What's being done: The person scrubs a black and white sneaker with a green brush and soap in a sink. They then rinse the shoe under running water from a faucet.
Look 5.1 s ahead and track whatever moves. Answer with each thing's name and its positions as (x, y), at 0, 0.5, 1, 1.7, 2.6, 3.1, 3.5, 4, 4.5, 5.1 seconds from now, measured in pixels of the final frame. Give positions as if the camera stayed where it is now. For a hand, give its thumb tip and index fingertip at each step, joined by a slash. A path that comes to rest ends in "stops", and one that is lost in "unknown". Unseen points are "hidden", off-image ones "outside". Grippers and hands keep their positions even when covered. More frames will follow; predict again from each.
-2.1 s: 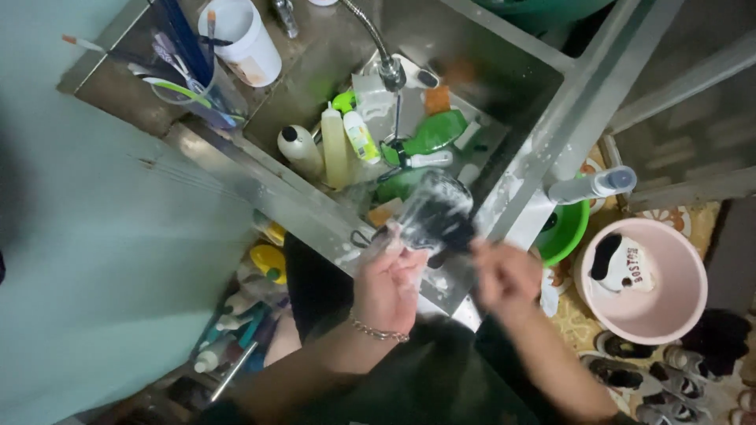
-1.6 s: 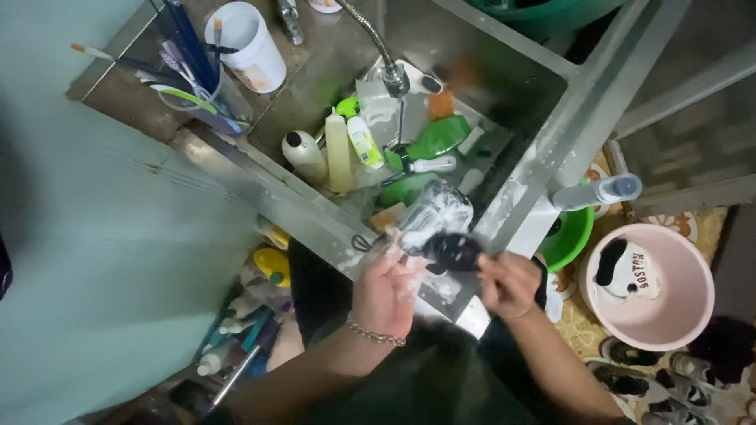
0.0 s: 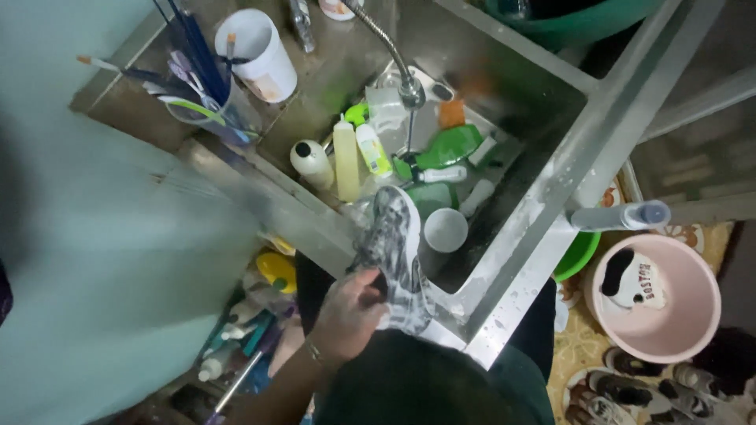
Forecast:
black and white sneaker: (393, 254) (406, 236) (420, 286) (427, 293) (435, 282) (426, 258) (436, 247) (435, 243) (359, 228) (383, 198)
dark scrubbing brush: hidden hidden (461, 263) (468, 262) (490, 246) (470, 264) (511, 227) (490, 219) (473, 211) (452, 219)
left hand: (389, 305)/(377, 272) (394, 311)/(393, 286) (424, 337)/(411, 332) (424, 354)/(413, 338) (425, 349)/(420, 322) (409, 325)/(405, 327) (436, 307)/(422, 307) (346, 290)/(356, 281) (343, 219)/(379, 208) (354, 205)/(384, 196)

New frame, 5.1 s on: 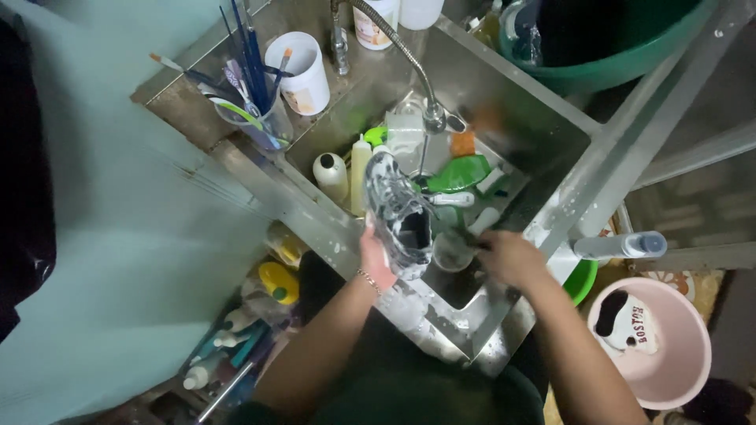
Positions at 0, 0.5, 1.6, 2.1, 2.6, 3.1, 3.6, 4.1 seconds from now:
black and white sneaker: (397, 215) (428, 219) (424, 202) (442, 216) (437, 213) (428, 205) (448, 226) (427, 209)
dark scrubbing brush: (462, 240) (449, 267) (454, 262) (462, 282) (464, 282) (451, 271) (474, 285) (460, 287)
left hand: (370, 219)/(397, 214) (400, 231)/(407, 220) (394, 207)/(400, 188) (407, 214)/(406, 199) (401, 233)/(401, 212) (420, 219)/(418, 204) (426, 212)/(429, 219) (399, 207)/(401, 209)
right hand: (478, 253)/(478, 250) (461, 263)/(457, 254) (469, 282)/(465, 284) (474, 276)/(470, 283) (473, 282)/(470, 280) (470, 301)/(468, 296) (490, 289)/(482, 288) (470, 295)/(461, 286)

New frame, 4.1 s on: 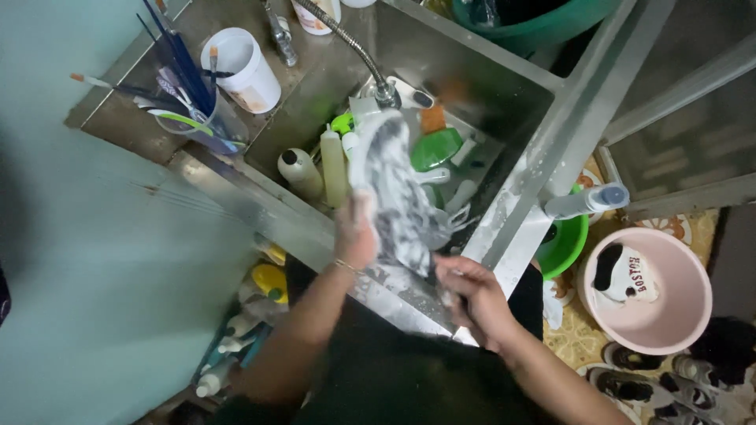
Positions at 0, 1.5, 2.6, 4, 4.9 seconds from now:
black and white sneaker: (393, 191) (408, 207) (395, 158) (413, 113) (421, 100)
dark scrubbing brush: (433, 264) hidden (421, 230) stops
left hand: (363, 193)/(369, 195) (379, 200)/(377, 199) (381, 124)/(376, 118) (391, 118)/(391, 119) (389, 126)/(388, 109)
right hand: (441, 271)/(431, 264) (423, 185)/(411, 179) (390, 139)/(411, 125) (431, 57)/(425, 84) (442, 52)/(437, 68)

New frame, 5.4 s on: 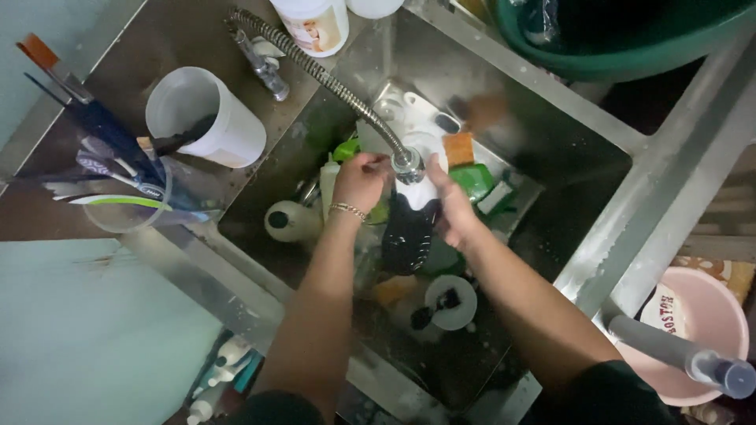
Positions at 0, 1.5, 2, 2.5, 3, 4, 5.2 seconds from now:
black and white sneaker: (415, 210) (442, 174) (440, 177) (438, 183) (444, 177) (441, 175) (469, 117)
left hand: (389, 168)/(390, 166) (433, 152)/(420, 173) (433, 153)/(423, 169) (442, 163)/(420, 175) (453, 172)/(426, 178) (454, 178)/(426, 181) (442, 194)/(421, 175)
right hand: (440, 152)/(431, 170) (434, 148)/(421, 162) (435, 148)/(423, 166) (433, 153)/(417, 170) (450, 154)/(437, 170) (442, 151)/(429, 164) (441, 153)/(516, 101)

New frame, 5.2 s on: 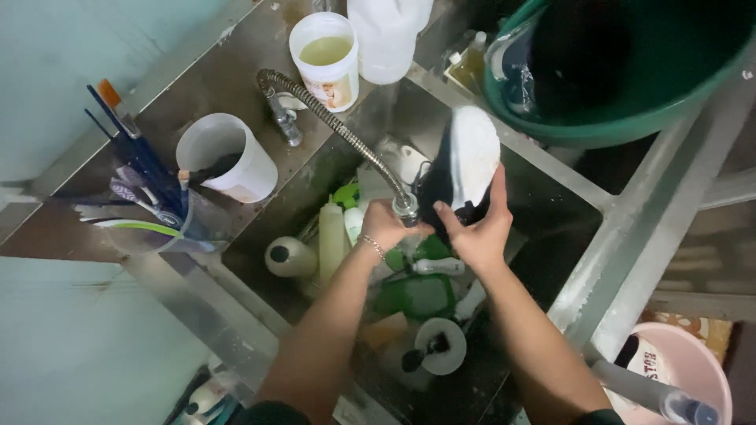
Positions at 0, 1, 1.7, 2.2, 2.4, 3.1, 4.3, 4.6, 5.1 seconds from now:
black and white sneaker: (461, 168) (420, 247) (412, 239) (406, 232) (407, 229) (409, 227) (409, 237) (408, 237) (421, 216)
left hand: (435, 235)/(416, 218) (404, 278)/(399, 237) (401, 214)/(393, 211) (412, 221)/(398, 207) (415, 222)/(392, 203) (411, 224)/(390, 203) (401, 235)/(388, 216) (401, 235)/(390, 218) (413, 234)/(404, 220)
right hand: (436, 198)/(500, 157) (412, 221)/(402, 242) (415, 215)/(420, 228) (411, 221)/(411, 227) (411, 214)/(420, 219) (392, 222)/(405, 224) (405, 236)/(413, 238) (406, 231)/(416, 235) (420, 218)/(431, 231)

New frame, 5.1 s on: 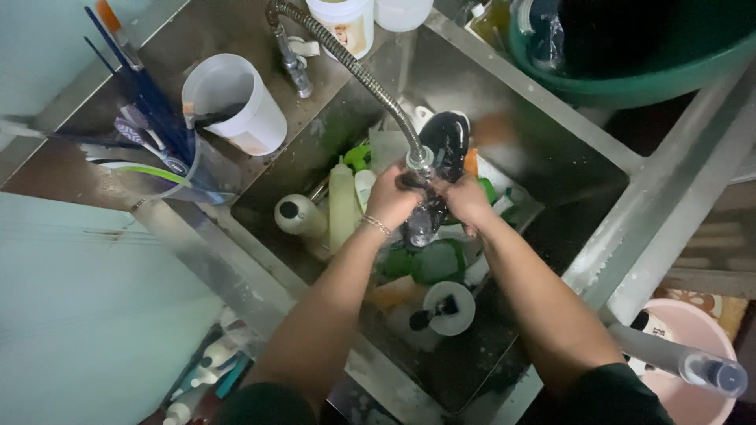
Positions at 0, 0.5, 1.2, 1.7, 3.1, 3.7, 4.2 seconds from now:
black and white sneaker: (435, 177) (451, 157) (495, 138) (507, 216) (527, 148) (458, 176) (428, 197)
left hand: (426, 194)/(417, 180) (421, 202)/(420, 188) (437, 188)/(430, 207) (440, 186)/(443, 195) (437, 188)/(435, 191) (421, 180)/(416, 179) (415, 221)/(405, 183)
right hand: (434, 179)/(444, 194) (434, 158)/(451, 159) (479, 135)/(500, 137) (519, 199)/(509, 176) (572, 126)/(526, 143) (459, 135)/(461, 175) (434, 172)/(424, 195)

